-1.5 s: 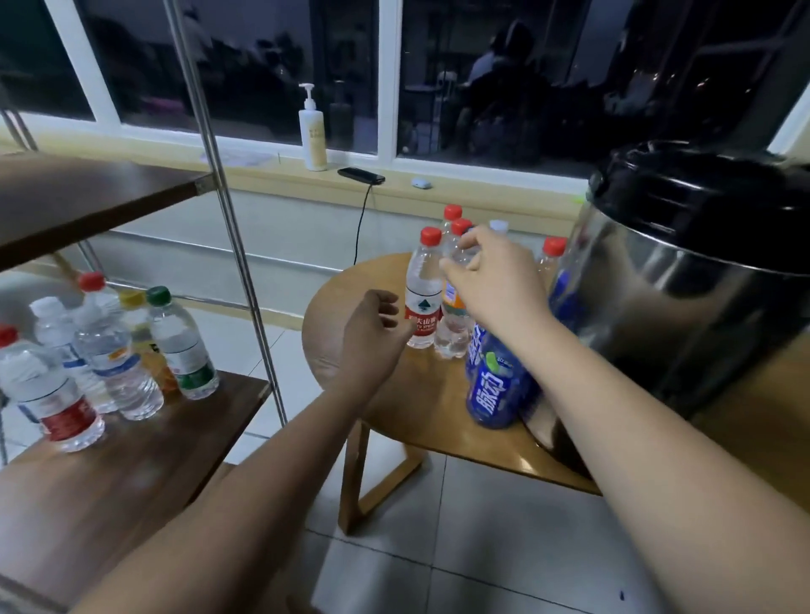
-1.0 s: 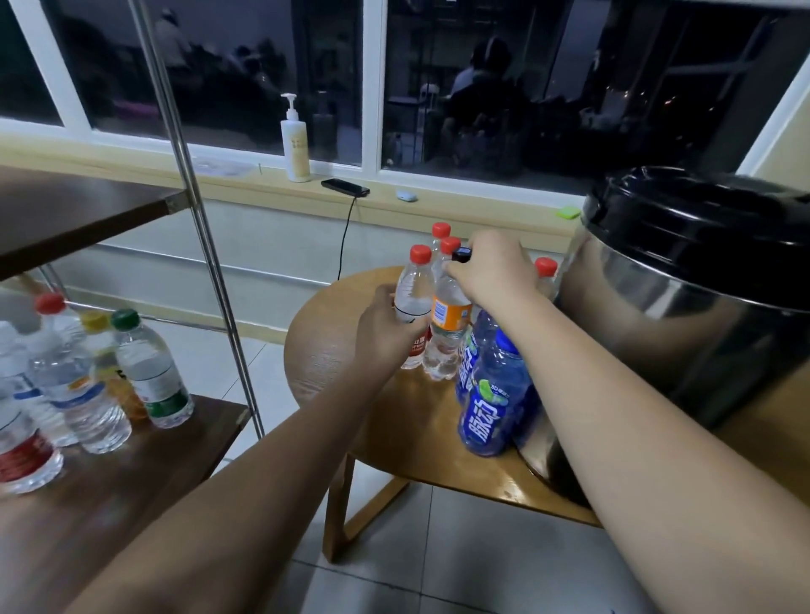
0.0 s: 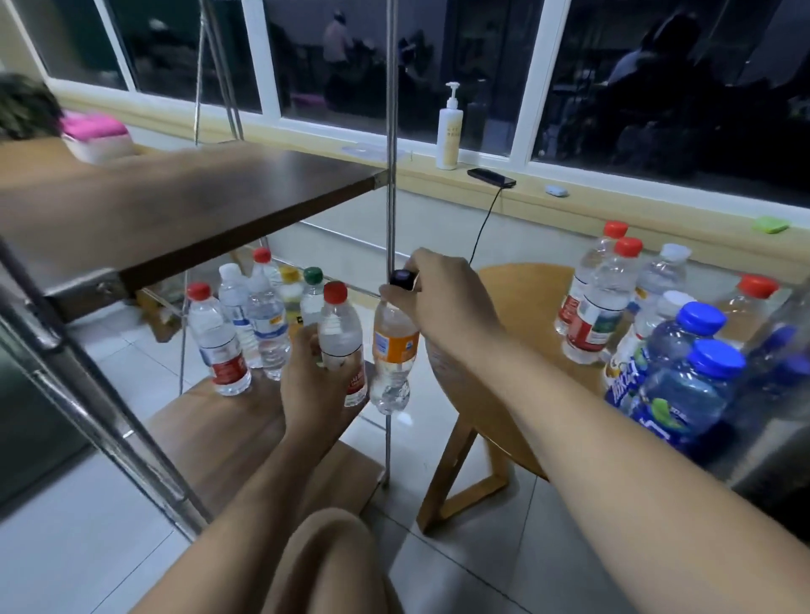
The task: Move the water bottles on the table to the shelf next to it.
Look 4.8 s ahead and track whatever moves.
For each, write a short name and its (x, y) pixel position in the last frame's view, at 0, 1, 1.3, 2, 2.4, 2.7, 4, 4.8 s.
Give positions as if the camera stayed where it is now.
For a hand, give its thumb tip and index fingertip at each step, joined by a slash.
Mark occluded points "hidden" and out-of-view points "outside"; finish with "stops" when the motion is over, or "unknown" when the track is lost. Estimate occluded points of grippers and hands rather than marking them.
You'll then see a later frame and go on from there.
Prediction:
red-capped water bottle with red and white label: (342, 344) (240, 340) (247, 349) stops
black-capped bottle with orange label: (395, 344) (292, 336) stops
blue sports drink bottle: (683, 399) (683, 399) (683, 399) (683, 399) (683, 399) (721, 431) (388, 396) (292, 393)
blue sports drink bottle: (661, 358) (661, 358) (661, 358) (661, 358) (661, 358) (696, 367) (317, 401) (244, 388)
left hand: (359, 357)/(329, 334) (268, 358)/(219, 351) (305, 360)/(286, 353) (569, 376)/(551, 360) (704, 324)/(690, 291) (701, 335)/(704, 306) (313, 367)/(305, 350) (303, 428)/(248, 409)
right hand: (385, 282)/(407, 282) (281, 296)/(288, 286) (308, 304)/(322, 294) (575, 351)/(586, 347) (685, 384)/(702, 372) (695, 382)/(743, 362) (371, 357)/(394, 351) (289, 395)/(298, 362)

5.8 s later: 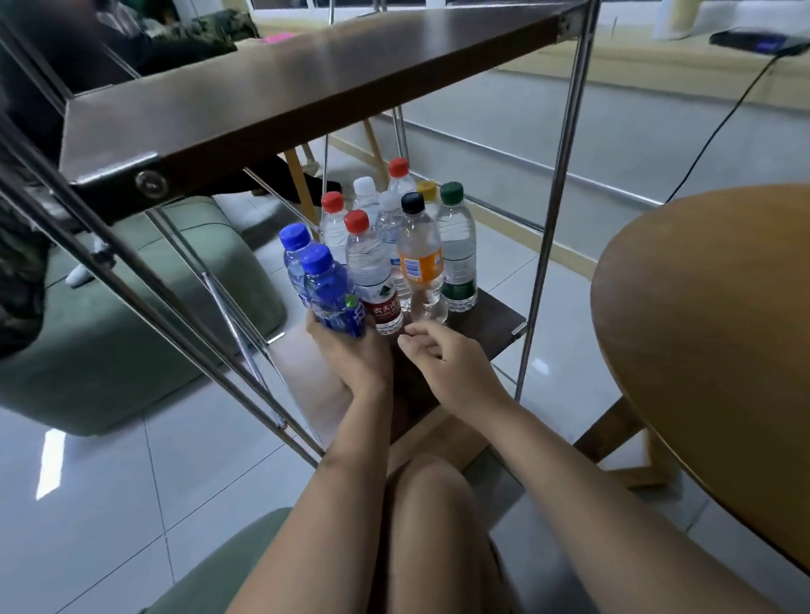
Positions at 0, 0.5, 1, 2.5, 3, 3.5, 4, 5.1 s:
short white-capped bottle with cartoon label: outside outside outside outside outside outside (595, 310) (392, 307)
red-capped water bottle with red and green picture label: outside outside outside outside outside outside (496, 311) (359, 321)
left hand: (371, 314)/(319, 302) (423, 326)/(381, 309) (673, 313)/(642, 275) outside outside outside/(782, 272) (522, 357)/(491, 309) (387, 347)/(338, 324)
right hand: (405, 338)/(406, 332) (484, 334)/(485, 319) (805, 339)/outside outside outside outside (547, 350)/(605, 316) (405, 338)/(416, 315)

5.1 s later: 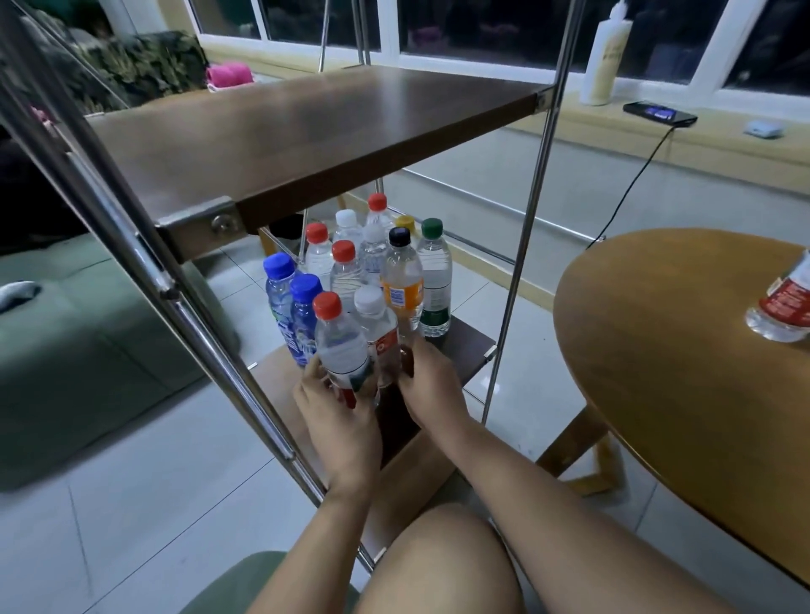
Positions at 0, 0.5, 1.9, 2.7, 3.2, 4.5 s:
red-capped water bottle with red and white label: (785, 301) (785, 301) outside outside outside (653, 424)
white-capped water bottle with blue label: outside outside outside outside outside (481, 401)
left hand: (376, 374)/(325, 353) (381, 379)/(348, 372) outside (755, 385)/outside outside (500, 415)/(501, 352)
right hand: (389, 365)/(398, 342) (459, 372)/(468, 361) outside outside outside (567, 399)/(610, 351)

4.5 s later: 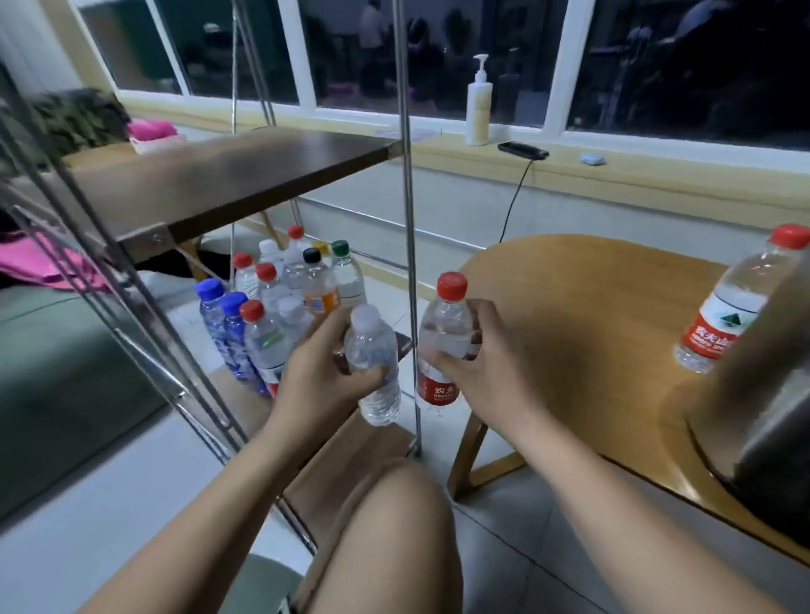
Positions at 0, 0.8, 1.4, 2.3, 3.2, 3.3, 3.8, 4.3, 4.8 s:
red-capped water bottle with red and white label: (444, 339) (223, 400) (206, 386) (161, 350) stops
white-capped water bottle with blue label: (372, 366) (148, 513) (161, 491) (214, 459) (231, 390) (224, 389) (211, 358) (207, 367) (207, 367)
left hand: (382, 370)/(374, 322) (149, 523)/(122, 474) (160, 499)/(138, 457) (216, 432)/(196, 407) (246, 433)/(210, 415) (245, 427)/(212, 410) (221, 399)/(198, 388) (190, 439)/(176, 435) (344, 424)/(336, 422)
right hand: (421, 348)/(449, 314) (234, 401)/(236, 370) (220, 423)/(252, 411) (210, 466)/(204, 438) (228, 410)/(253, 390) (222, 415)/(234, 396) (241, 414)/(246, 406) (259, 397)/(261, 392) (392, 369)/(396, 366)

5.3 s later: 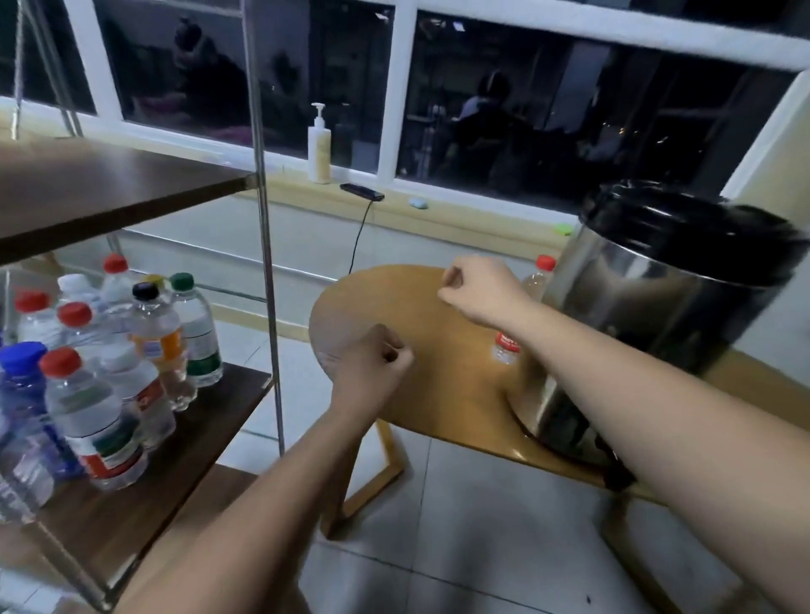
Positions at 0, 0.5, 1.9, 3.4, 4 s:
red-capped water bottle with red and white label: (523, 311) (523, 311) (376, 345) (42, 481) (10, 466)
left hand: (405, 348)/(400, 349) (480, 318)/(467, 303) (392, 370)/(373, 331) (51, 564)/(3, 552) (56, 504)/(18, 498)
right hand: (446, 294)/(446, 294) (464, 320)/(464, 316) (456, 395)/(460, 392) (25, 428)/(49, 415) outside

